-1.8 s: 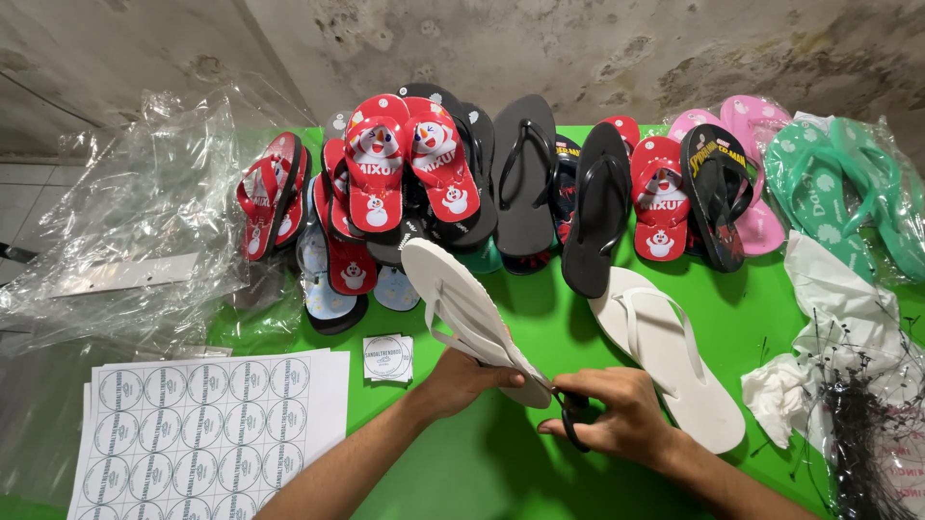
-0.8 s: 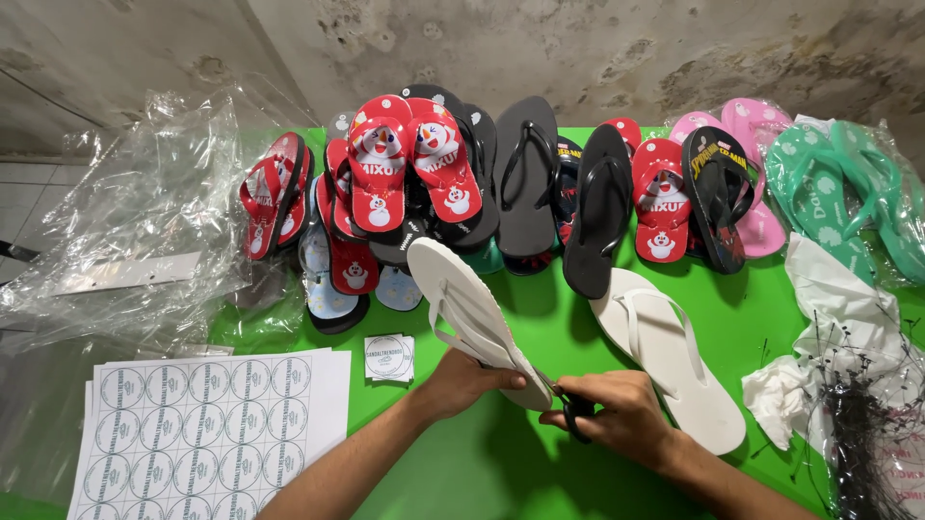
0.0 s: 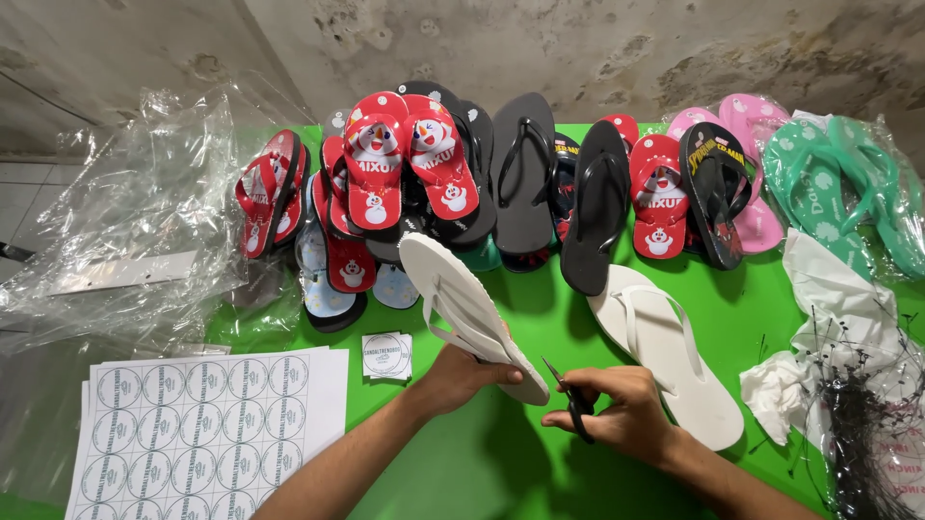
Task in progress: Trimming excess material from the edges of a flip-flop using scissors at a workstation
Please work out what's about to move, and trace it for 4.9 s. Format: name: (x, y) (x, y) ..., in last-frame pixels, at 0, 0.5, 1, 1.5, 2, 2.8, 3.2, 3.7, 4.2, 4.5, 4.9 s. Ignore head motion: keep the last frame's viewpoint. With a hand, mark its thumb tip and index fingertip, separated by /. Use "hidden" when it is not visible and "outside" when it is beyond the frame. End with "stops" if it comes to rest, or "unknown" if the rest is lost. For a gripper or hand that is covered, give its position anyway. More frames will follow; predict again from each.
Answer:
white flip-flop: (470, 315) (461, 376) (503, 397) (504, 374) (521, 337) (482, 323) (465, 321) (471, 323) (476, 325) stops
black-handled scissors: (569, 396) (574, 385) (582, 378) (583, 381) (602, 367) (588, 374) (574, 380) (576, 376) (579, 381) stops
left hand: (522, 375)/(512, 348) (506, 377)/(515, 367) (504, 349)/(496, 346) (478, 330)/(417, 296) (490, 397)/(526, 365) (500, 360)/(501, 337) (490, 360)/(487, 343) (497, 361)/(490, 359) (501, 361)/(502, 349) stops
right hand: (546, 427)/(563, 388) (562, 388)/(565, 370) (568, 406)/(565, 380) (564, 406)/(560, 379) (576, 383)/(578, 357) (564, 389)/(580, 365) (561, 385)/(579, 367) (570, 382)/(581, 361) (577, 376)/(584, 369) stops

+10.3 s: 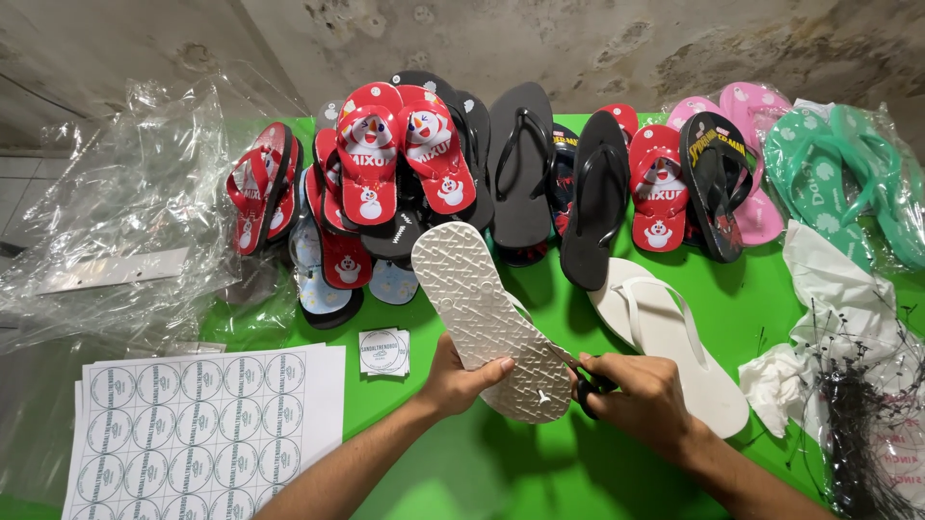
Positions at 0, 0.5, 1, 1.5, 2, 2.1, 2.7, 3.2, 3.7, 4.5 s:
black-handled scissors: (582, 376) (577, 365) (573, 371) (572, 369) (570, 371) (571, 371) (569, 367) (566, 372) (561, 369) (564, 379)
left hand: (510, 362)/(509, 346) (506, 351)/(502, 350) (504, 356)/(500, 355) (496, 353)/(494, 348) stops
right hand: (575, 375)/(585, 366) (566, 384)/(583, 352) (561, 407)/(582, 376) (565, 392)/(581, 382) (559, 381)/(560, 353) (559, 380)/(559, 356) (559, 392)/(572, 367) (550, 399)/(581, 381) (568, 384)/(558, 349) (557, 404)/(553, 352)

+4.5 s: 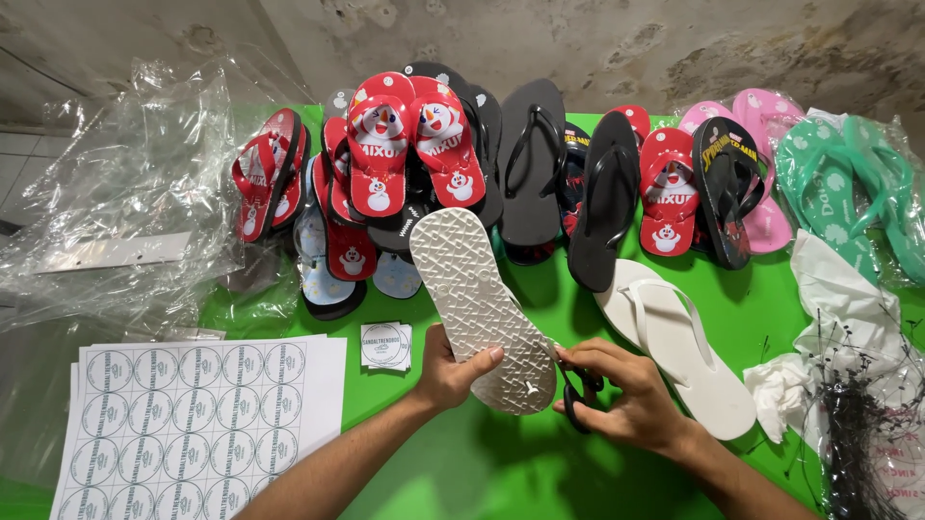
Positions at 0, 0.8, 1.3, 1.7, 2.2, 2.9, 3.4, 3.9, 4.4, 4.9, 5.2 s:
white flip-flop: (483, 311) (483, 312) (484, 313) (485, 314) (485, 314) (487, 314) (488, 318) (490, 320) stops
left hand: (500, 349)/(501, 344) (499, 350)/(501, 338) (498, 349)/(500, 336) (499, 350)/(500, 343) (498, 350)/(497, 343) (499, 351)/(499, 338) (502, 355)/(505, 337) (505, 359)/(506, 345) stops
right hand: (561, 405)/(559, 353) (563, 400)/(565, 358) (565, 399)/(569, 363) (568, 396)/(565, 358) (561, 401)/(563, 364) (560, 410)/(567, 371) stops

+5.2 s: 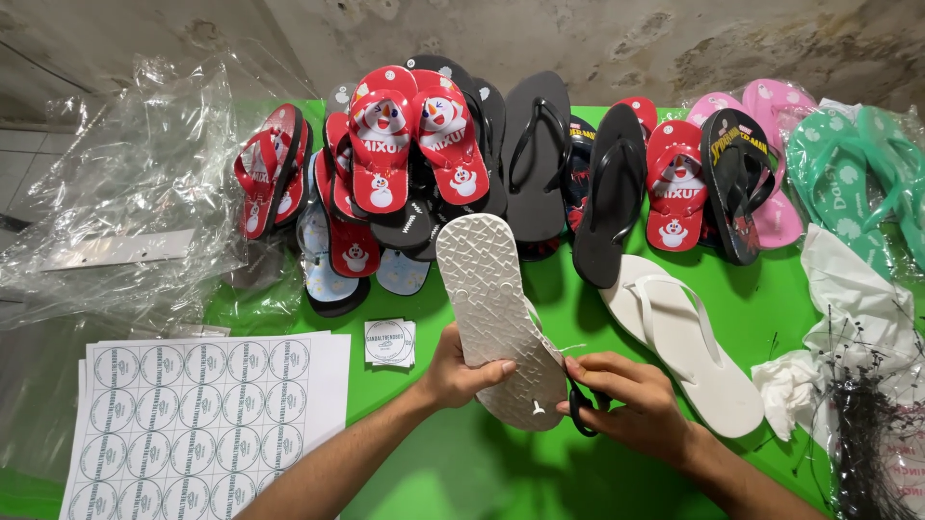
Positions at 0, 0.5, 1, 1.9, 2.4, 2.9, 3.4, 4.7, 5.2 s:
white flip-flop: (499, 324) (497, 319) (495, 321) (499, 320) (500, 322) (499, 320) (501, 322) (497, 319) (478, 306)
black-handled scissors: (575, 390) (579, 391) (576, 389) (576, 386) (575, 389) (577, 389) (576, 392) (583, 379) (591, 373)
left hand: (512, 363)/(516, 343) (510, 357)/(513, 342) (509, 359)/(511, 346) (511, 358)/(511, 344) (511, 361)/(514, 347) (511, 359)/(515, 342) (511, 361)/(516, 344) (509, 356)/(514, 339) (505, 346)/(504, 329)
right hand: (562, 408)/(569, 371) (564, 411)/(576, 368) (565, 407)/(572, 373) (563, 404)/(570, 371) (562, 411)/(570, 369) (562, 413)/(570, 373) (561, 416)/(570, 373) (566, 401)/(579, 363) (563, 400)/(585, 335)

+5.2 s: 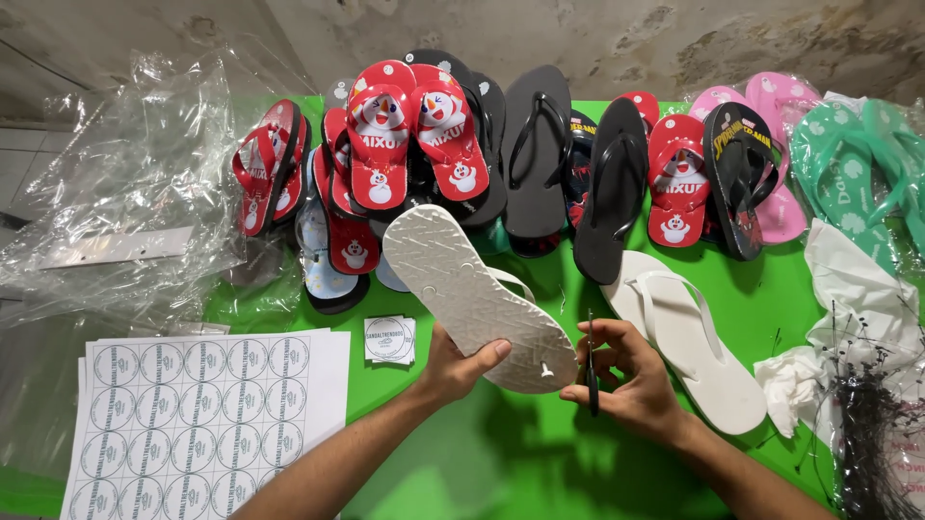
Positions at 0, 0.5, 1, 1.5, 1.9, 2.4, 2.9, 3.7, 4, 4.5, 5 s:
white flip-flop: (477, 303) (487, 331) (484, 350) (490, 370) (506, 401) (520, 361) (486, 347) (474, 327) (475, 328) (478, 329) (470, 334)
black-handled scissors: (591, 370) (611, 356) (609, 358) (634, 346) (626, 338) (645, 336) (613, 359) (604, 372) (599, 361) (590, 387) (588, 400)
left hand: (505, 343)/(503, 326) (533, 370)/(531, 322) (536, 374)/(545, 333) (509, 354)/(536, 322) (530, 369)/(537, 336) (526, 351)/(544, 326) (534, 401)/(506, 395) (526, 370)/(533, 344) (520, 376)/(512, 364) (528, 376)/(528, 357) (533, 381)/(535, 358)
right hand: (564, 397)/(585, 332) (575, 366)/(603, 344) (578, 366)/(604, 343) (601, 353)/(630, 333) (602, 350)/(612, 328) (612, 349)/(641, 313) (573, 376)/(592, 343) (584, 398)/(571, 350) (577, 381)/(577, 326) (578, 429)/(582, 367) (573, 441)/(582, 385)

